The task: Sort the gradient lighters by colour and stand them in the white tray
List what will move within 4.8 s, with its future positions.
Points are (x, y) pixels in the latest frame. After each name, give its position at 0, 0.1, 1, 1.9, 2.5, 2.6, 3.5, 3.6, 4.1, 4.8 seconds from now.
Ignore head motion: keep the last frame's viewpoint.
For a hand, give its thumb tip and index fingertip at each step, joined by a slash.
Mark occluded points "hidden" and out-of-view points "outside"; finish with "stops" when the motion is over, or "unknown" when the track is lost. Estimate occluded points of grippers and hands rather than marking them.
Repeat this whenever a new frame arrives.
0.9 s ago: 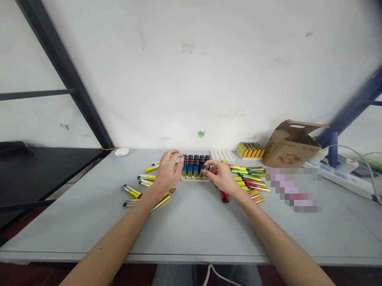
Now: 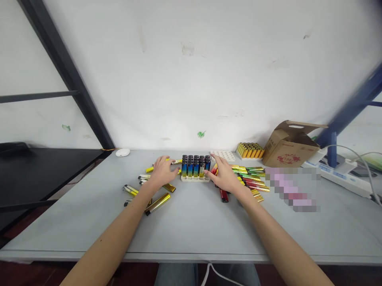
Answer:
yellow-gold gradient lighter: (176, 162) (176, 162) (176, 162) (173, 163) (170, 159) (166, 156) (175, 161) (174, 160) (179, 163) (193, 175)
left hand: (178, 168)/(176, 163) (178, 168)/(176, 163) (171, 166)/(175, 159) (175, 158)/(173, 150) (176, 158)/(175, 162) (172, 154)/(172, 157) (174, 155)/(176, 161) (173, 154)/(175, 160) (180, 155)/(181, 165) (201, 178)/(203, 179)
right hand: (206, 171)/(210, 154) (205, 173)/(209, 155) (206, 173)/(209, 156) (207, 172)/(209, 156) (207, 173)/(209, 156) (206, 173)/(209, 156) (208, 167)/(208, 156) (208, 167)/(209, 156) (208, 167)/(208, 156) (209, 167)/(205, 161)

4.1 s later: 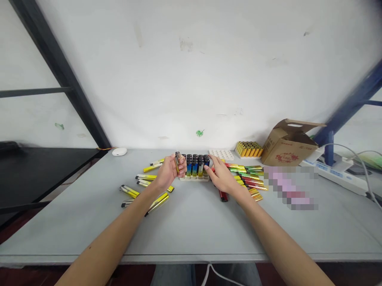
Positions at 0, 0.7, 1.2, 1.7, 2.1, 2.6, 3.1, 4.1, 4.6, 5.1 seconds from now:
yellow-gold gradient lighter: (177, 163) (192, 175) (199, 178) (207, 169) stops
yellow-gold gradient lighter: (172, 173) (172, 173) (172, 173) (172, 173) (172, 173) (173, 172) (173, 171) (193, 167) (194, 175) (190, 169)
left hand: (178, 154)/(179, 164) (199, 177)/(202, 179) (208, 189)/(212, 186) (191, 162)/(193, 161) (176, 156)/(177, 154) (176, 171)/(175, 168) (174, 171)/(173, 171) (194, 168)/(188, 164) (202, 179)/(193, 184) (193, 165)/(198, 169)
right hand: (206, 166)/(207, 155) (207, 166)/(204, 160) (202, 172)/(201, 169) (208, 168)/(207, 165) (208, 168)/(207, 164) (208, 167)/(207, 164) (208, 169)/(208, 163) (200, 173)/(199, 170) (201, 172)/(200, 167) (219, 153)/(208, 155)

